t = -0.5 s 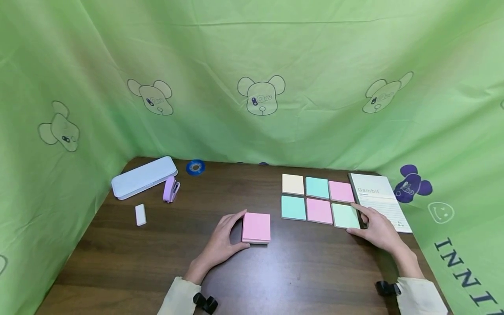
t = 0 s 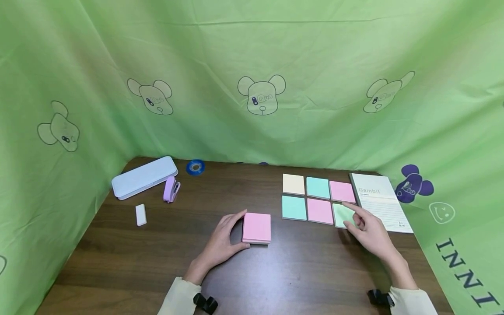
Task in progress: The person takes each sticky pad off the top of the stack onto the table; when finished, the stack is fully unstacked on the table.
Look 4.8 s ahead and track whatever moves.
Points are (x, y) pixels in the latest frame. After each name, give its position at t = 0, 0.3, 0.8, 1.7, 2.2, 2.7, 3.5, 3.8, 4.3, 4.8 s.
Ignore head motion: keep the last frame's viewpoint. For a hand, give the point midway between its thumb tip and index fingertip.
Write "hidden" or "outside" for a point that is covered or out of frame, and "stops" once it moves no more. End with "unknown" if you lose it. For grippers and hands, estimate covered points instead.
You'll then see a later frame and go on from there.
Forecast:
pink sticky pad: (257, 227) (257, 227) (257, 227) (257, 227) (274, 229) (296, 236) stops
right hand: (348, 215) (331, 217) (292, 224) (265, 231) (280, 233) (302, 241) (302, 242) (301, 241) (285, 236) (266, 232)

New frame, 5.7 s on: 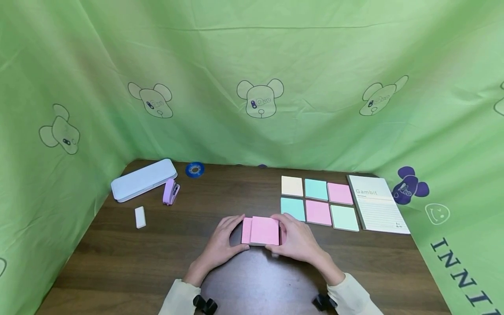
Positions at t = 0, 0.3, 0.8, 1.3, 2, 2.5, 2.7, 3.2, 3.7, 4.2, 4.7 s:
pink sticky pad: (265, 231) (288, 235) (316, 241) (322, 241) stops
pink sticky pad: (247, 231) (247, 231) (247, 231) (247, 231) (247, 231) (247, 231) (247, 231) (247, 231) (247, 231) (258, 230) (263, 206)
right hand: (273, 235) (296, 239) (322, 245) (330, 245) (328, 244) (308, 238) (297, 237) (277, 235) (264, 238) (266, 233) (271, 209)

